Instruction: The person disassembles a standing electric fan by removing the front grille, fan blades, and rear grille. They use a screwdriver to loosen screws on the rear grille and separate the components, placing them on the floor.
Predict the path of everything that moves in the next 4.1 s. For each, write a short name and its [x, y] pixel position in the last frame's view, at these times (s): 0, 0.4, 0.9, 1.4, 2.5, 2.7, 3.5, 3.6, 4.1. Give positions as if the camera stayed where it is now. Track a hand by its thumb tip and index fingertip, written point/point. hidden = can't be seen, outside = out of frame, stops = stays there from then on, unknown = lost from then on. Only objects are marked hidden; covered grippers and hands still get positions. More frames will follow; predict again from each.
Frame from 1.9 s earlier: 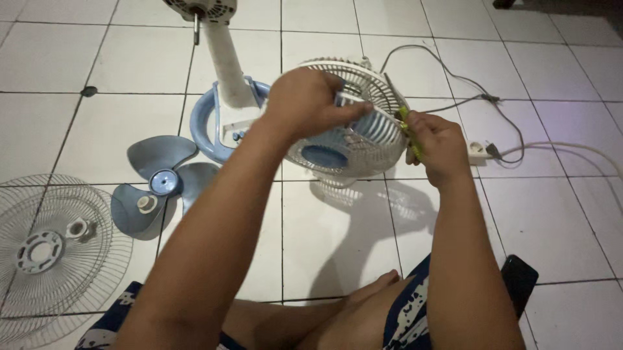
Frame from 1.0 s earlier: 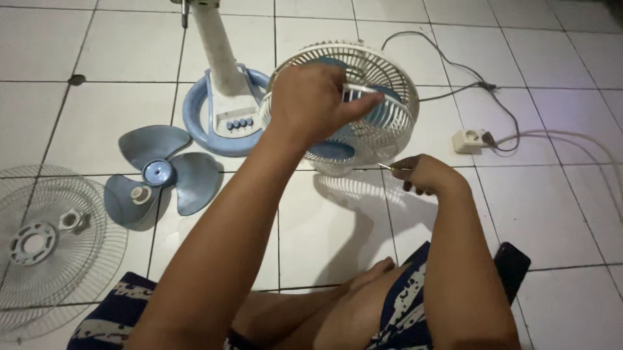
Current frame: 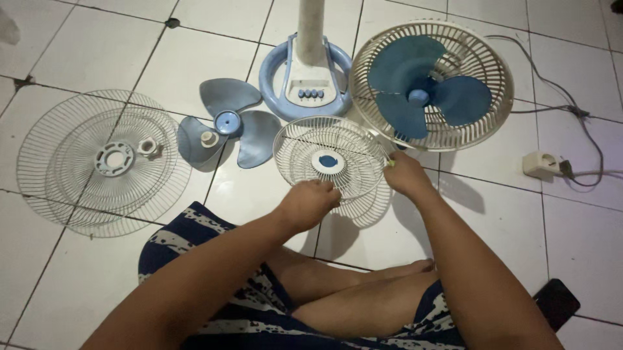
small white front fan grille: [329, 159] [318, 170] [320, 173] [272, 176] [252, 173] stops
green-handled screwdriver: [390, 161] [340, 172] [356, 162] [337, 179] [436, 144] [422, 142] [416, 137] [410, 140] [419, 131]
cream table fan with rear grille: [431, 86] [431, 86] [431, 86] [431, 86] [431, 86] [439, 87] [449, 84] [444, 83] [431, 90]
left hand: [332, 207]/[332, 203] [312, 219]/[312, 220] [304, 203]/[295, 185] [311, 208]/[294, 176] [433, 71]/[407, 45] [433, 43]/[415, 4] [443, 53]/[432, 22] [435, 69]/[417, 51] [387, 85]/[370, 89]
right hand: [389, 168]/[391, 155] [336, 179]/[339, 166] [347, 165]/[352, 158] [324, 180]/[330, 179] [438, 110]/[436, 114] [425, 106]/[425, 115] [432, 97]/[431, 103] [427, 97]/[427, 103] [424, 97]/[431, 107]

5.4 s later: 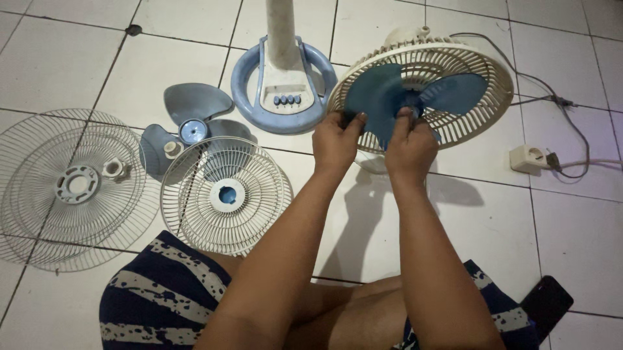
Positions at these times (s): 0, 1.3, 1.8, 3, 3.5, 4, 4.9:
green-handled screwdriver: hidden [403, 154] [400, 151] [395, 152] [406, 196] [426, 194] hidden
teal-blue three-blade propeller: [408, 102] [404, 109] [398, 108] [401, 108] [400, 106] [397, 103] [413, 117]
small blue blade cap: [406, 113] [403, 120] [398, 118] [364, 147] hidden hidden [435, 187]
cream table fan with rear grille: [419, 95] [414, 101] [406, 100] [409, 100] [410, 99] [407, 95] [414, 102]
left hand: [363, 114]/[357, 124] [361, 113]/[352, 118] [359, 111]/[351, 115] [361, 113]/[353, 120] [354, 117]/[351, 119] [347, 118]/[342, 113] [468, 69]/[466, 37]
right hand: [404, 110]/[401, 124] [386, 131]/[412, 131] [376, 134]/[407, 131] [380, 131]/[400, 131] [411, 174]/[412, 176] [434, 173]/[443, 180] [384, 127]/[415, 115]

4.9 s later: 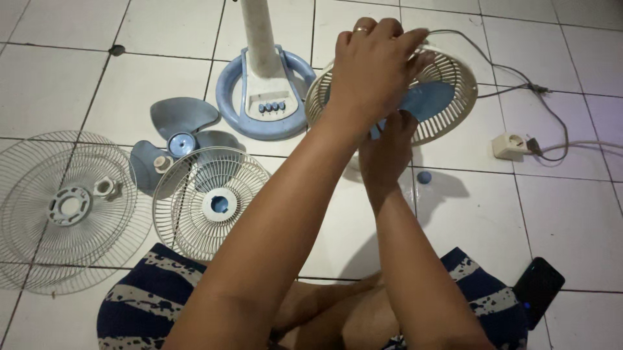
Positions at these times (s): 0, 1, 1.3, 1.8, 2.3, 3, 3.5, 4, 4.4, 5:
green-handled screwdriver: hidden hidden hidden hidden [316, 173] [295, 170] [320, 176] [354, 186] [380, 171] [376, 162]
teal-blue three-blade propeller: [394, 109] [391, 117] [392, 116] [377, 141] [314, 184] [299, 179] [295, 178] [302, 182] stops
left hand: [432, 55]/[426, 25] [453, 57]/[412, 33] [454, 55]/[413, 37] [449, 48]/[413, 9] [270, 136]/[257, 125] [265, 205]/[264, 202] [271, 195]/[263, 191] [348, 154]/[349, 154] [371, 144]/[369, 146] [375, 133]/[374, 131]
right hand: [363, 119]/[391, 105] [356, 99]/[388, 86] [358, 101]/[392, 90] [348, 136]/[378, 125] [305, 195]/[321, 170] [289, 183]/[301, 172] [289, 184]/[306, 163] [338, 182]/[337, 156] [371, 186]/[368, 173] [370, 176]/[369, 167]

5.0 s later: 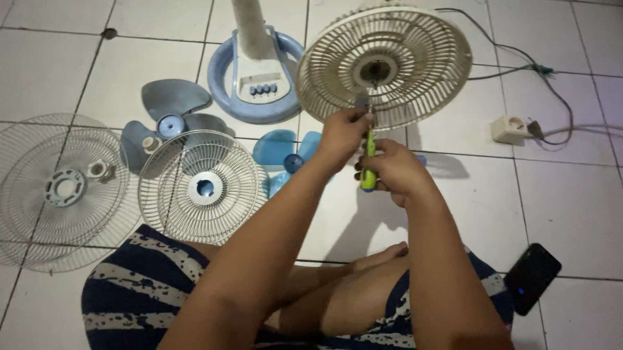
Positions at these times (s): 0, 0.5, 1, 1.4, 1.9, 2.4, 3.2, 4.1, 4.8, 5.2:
green-handled screwdriver: [370, 146] [371, 145] [352, 161] [335, 174] [339, 151] [354, 128] [353, 147] [338, 146] [372, 139] [375, 133]
left hand: [370, 115]/[370, 113] [371, 115]/[373, 123] [351, 121]/[355, 124] [339, 132]/[349, 135] [283, 95]/[294, 89] [315, 129]/[316, 119] [315, 149]/[322, 138] [315, 103]/[324, 101] [376, 107]/[381, 100] [378, 99]/[382, 93]
right hand: [363, 159]/[363, 150] [367, 157]/[364, 150] [347, 172]/[342, 167] [333, 184]/[324, 177] [339, 166]/[343, 152] [361, 139]/[368, 128] [359, 157]/[365, 142] [342, 164]/[339, 156] [365, 151]/[356, 149] [370, 144]/[360, 141]

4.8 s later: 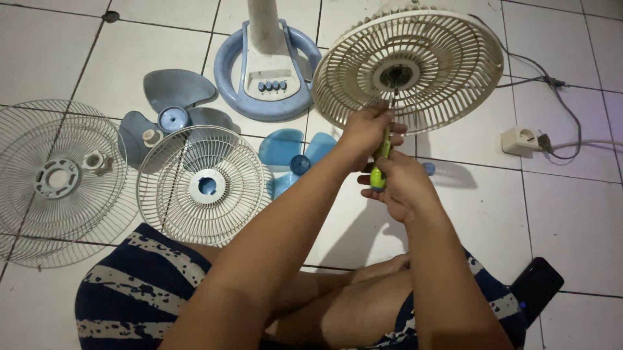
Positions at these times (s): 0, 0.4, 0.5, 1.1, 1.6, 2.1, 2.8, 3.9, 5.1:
left hand: [390, 112]/[395, 105] [393, 104]/[396, 98] [393, 104]/[396, 98] [393, 106]/[397, 100] [396, 105]/[400, 101] [397, 109]/[397, 116] [403, 87]/[393, 90] [400, 91]/[396, 103] [399, 93]/[394, 101]
right hand: [377, 158]/[368, 155] [383, 151]/[372, 147] [383, 151]/[372, 147] [387, 151]/[376, 149] [388, 151]/[375, 147] [399, 140]/[382, 145] [403, 138]/[389, 144] [403, 129]/[388, 144] [387, 133]/[389, 144]

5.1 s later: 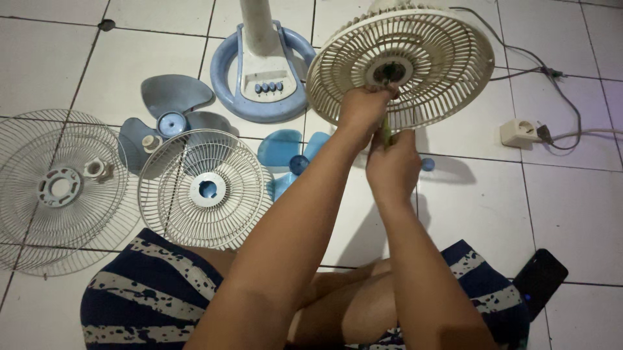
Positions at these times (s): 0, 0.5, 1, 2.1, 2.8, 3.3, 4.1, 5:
left hand: [393, 89]/[389, 98] [395, 90]/[388, 103] [390, 96]/[391, 97] [399, 112]/[390, 118] [394, 112]/[399, 113] [391, 112]/[398, 114] [394, 116]/[394, 116] [398, 120]/[399, 114]
right hand: [383, 130]/[385, 141] [384, 132]/[378, 139] [384, 134]/[383, 140] [399, 153]/[389, 151] [402, 150]/[391, 155] [389, 150]/[392, 153] [387, 157]/[398, 146] [399, 159]/[400, 149]

